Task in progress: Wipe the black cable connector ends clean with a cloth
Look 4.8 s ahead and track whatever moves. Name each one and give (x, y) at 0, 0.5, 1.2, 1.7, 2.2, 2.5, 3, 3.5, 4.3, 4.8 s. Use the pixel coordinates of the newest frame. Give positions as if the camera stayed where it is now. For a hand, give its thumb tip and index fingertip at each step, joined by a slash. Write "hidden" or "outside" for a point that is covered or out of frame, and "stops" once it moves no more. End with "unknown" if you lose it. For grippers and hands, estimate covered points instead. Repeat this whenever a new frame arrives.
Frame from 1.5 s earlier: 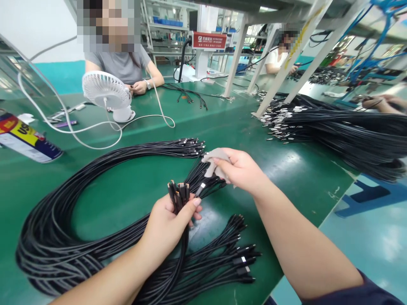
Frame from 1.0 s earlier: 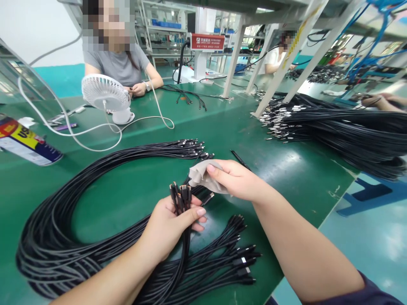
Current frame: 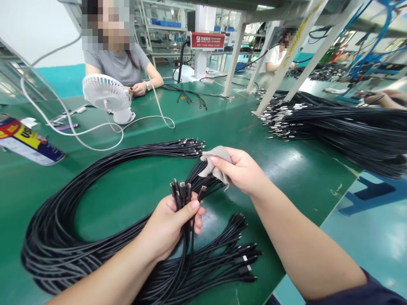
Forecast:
grey cleaning cloth: (215, 164) (211, 170) (205, 182) (211, 193) (200, 178) (202, 170) (203, 171) (203, 172) (191, 189) (195, 191)
single black cable: hidden hidden (196, 233) (210, 238) stops
left hand: (205, 200)/(198, 202) (206, 202)/(200, 205) (206, 198)/(203, 199) (204, 199)/(204, 200) (208, 203)/(209, 201) (208, 204)/(209, 202) (206, 204)/(208, 200) (207, 201)/(207, 198) (209, 201)/(204, 208) (210, 203)/(205, 211)
right hand: (205, 160)/(198, 161) (203, 172)/(195, 171) (199, 188)/(198, 193) (223, 201)/(226, 205) (202, 178)/(199, 169) (202, 158)/(201, 168) (208, 150)/(200, 155) (207, 155)/(199, 166) (187, 194)/(193, 198) (191, 196)/(196, 198)

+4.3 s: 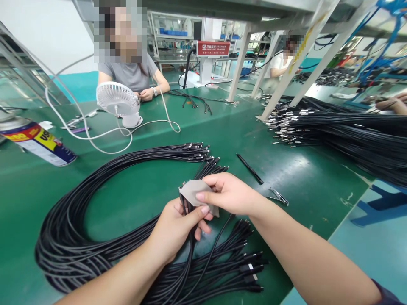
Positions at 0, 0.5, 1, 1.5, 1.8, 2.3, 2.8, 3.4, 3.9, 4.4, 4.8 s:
grey cleaning cloth: (198, 193) (201, 195) (201, 194) (205, 202) (207, 198) (207, 201) (209, 193) (209, 189) (214, 195) stops
left hand: (216, 205)/(210, 213) (216, 208)/(211, 216) (217, 206)/(213, 219) (220, 212)/(214, 225) (219, 212)/(212, 226) (220, 215)/(214, 225) (219, 209)/(211, 224) (214, 203)/(209, 210) (213, 203)/(212, 211) (216, 208)/(214, 222) (221, 216)/(213, 228)
right hand: (194, 198)/(199, 202) (197, 200)/(202, 202) (194, 195)/(200, 201) (201, 210)/(204, 206) (201, 205)/(203, 204) (203, 208)/(204, 205) (207, 198)/(208, 199) (205, 189)/(207, 189) (208, 196)/(207, 197) (213, 204)/(211, 206) (219, 199)/(211, 202)

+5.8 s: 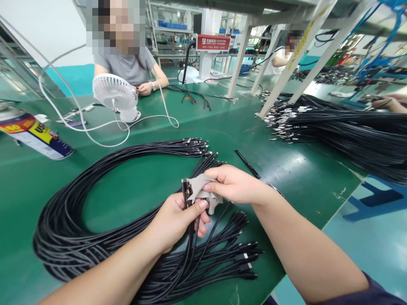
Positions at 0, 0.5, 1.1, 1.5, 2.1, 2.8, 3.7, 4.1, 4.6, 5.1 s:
grey cleaning cloth: (204, 189) (213, 172) (212, 184) (210, 183) (211, 186) (210, 186) (200, 178) (210, 168) (204, 187) (207, 184)
left hand: (213, 201)/(207, 214) (210, 198)/(210, 208) (210, 196)/(210, 205) (211, 196)/(209, 206) (211, 199)/(210, 209) (215, 200)/(210, 210) (213, 202)/(200, 201) (212, 200)/(200, 200) (211, 195)/(207, 207) (205, 189)/(205, 198)
right hand: (200, 188)/(203, 194) (208, 170)/(207, 175) (206, 176)/(202, 188) (204, 189)/(203, 192) (212, 195)/(206, 196) (207, 187)/(200, 189) (204, 185)/(199, 190) (208, 169)/(202, 170) (199, 186)/(202, 193) (204, 181)/(214, 188)

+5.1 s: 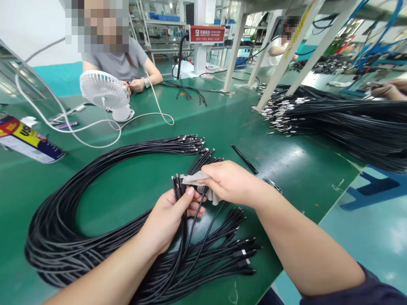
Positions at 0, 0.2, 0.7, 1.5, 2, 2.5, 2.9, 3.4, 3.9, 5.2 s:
grey cleaning cloth: (202, 182) (208, 187) (213, 188) (199, 185) (205, 185) (208, 194) (201, 197) (205, 189) (207, 192) (199, 185)
bunch of black cables: (182, 205) (182, 205) (188, 207) (192, 211) (189, 209) (187, 207) (189, 211) (188, 208) (190, 207) (186, 205)
left hand: (199, 188)/(201, 197) (198, 187)/(199, 198) (206, 193)/(205, 203) (218, 211)/(211, 210) (213, 201)/(212, 206) (214, 206)/(206, 224) (216, 210)/(210, 219) (213, 205)/(211, 210) (213, 208)/(212, 212) (205, 195)/(205, 209)
right hand: (199, 179)/(210, 186) (203, 182)/(215, 189) (210, 185)/(223, 192) (202, 171)/(196, 188) (206, 183)/(217, 193) (215, 195)/(201, 197) (199, 210)/(196, 202) (202, 204)/(199, 199) (201, 198)/(198, 199) (192, 184)/(195, 189)

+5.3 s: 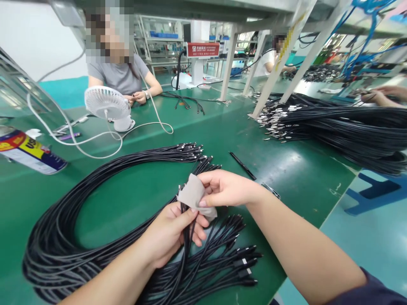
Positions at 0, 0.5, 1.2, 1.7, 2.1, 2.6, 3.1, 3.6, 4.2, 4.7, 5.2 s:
grey cleaning cloth: (195, 196) (197, 199) (200, 197) (200, 196) (199, 198) (201, 192) (201, 191) (205, 179) (202, 194) (203, 195) (203, 182)
bunch of black cables: (186, 218) (186, 217) (187, 214) (187, 214) (186, 214) (186, 211) (183, 212) (185, 211) (182, 212) stops
left hand: (204, 205)/(205, 221) (209, 215)/(207, 223) (211, 210)/(201, 216) (210, 210)/(203, 214) (211, 215)/(203, 214) (208, 211)/(203, 212) (205, 207)/(199, 211) (205, 205)/(199, 214) (201, 198)/(198, 216) (202, 198)/(194, 222) (202, 199)/(196, 213)
right hand: (194, 203)/(191, 198) (196, 211)/(189, 204) (198, 204)/(194, 204) (199, 203)/(197, 201) (203, 210)/(199, 204) (202, 199)/(198, 198) (196, 190)/(198, 194) (203, 180)/(202, 183) (194, 192)/(197, 196) (197, 198)/(198, 199) (204, 184)/(199, 184)

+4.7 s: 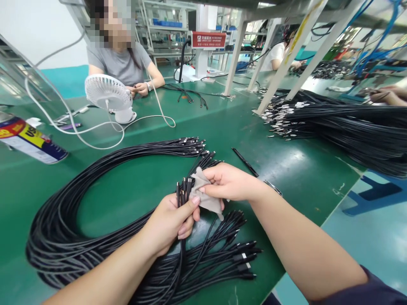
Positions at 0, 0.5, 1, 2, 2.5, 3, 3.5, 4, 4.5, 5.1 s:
grey cleaning cloth: (205, 191) (206, 179) (205, 185) (206, 166) (205, 181) (199, 179) (201, 190) (206, 196) stops
left hand: (205, 195)/(196, 218) (205, 195)/(199, 209) (204, 197)/(203, 216) (204, 195)/(202, 203) (203, 195)/(201, 211) (202, 194)/(202, 208) (203, 195)/(201, 217) (207, 198)/(203, 217) (208, 198)/(203, 220) (210, 204)/(208, 212)
right hand: (200, 195)/(200, 196) (207, 181)/(202, 181) (201, 186)/(200, 183) (205, 162)/(209, 171) (197, 177)/(205, 178) (201, 177)/(210, 186) (198, 190)/(199, 192) (204, 199)/(201, 195) (207, 196)/(207, 194) (197, 193)/(202, 193)

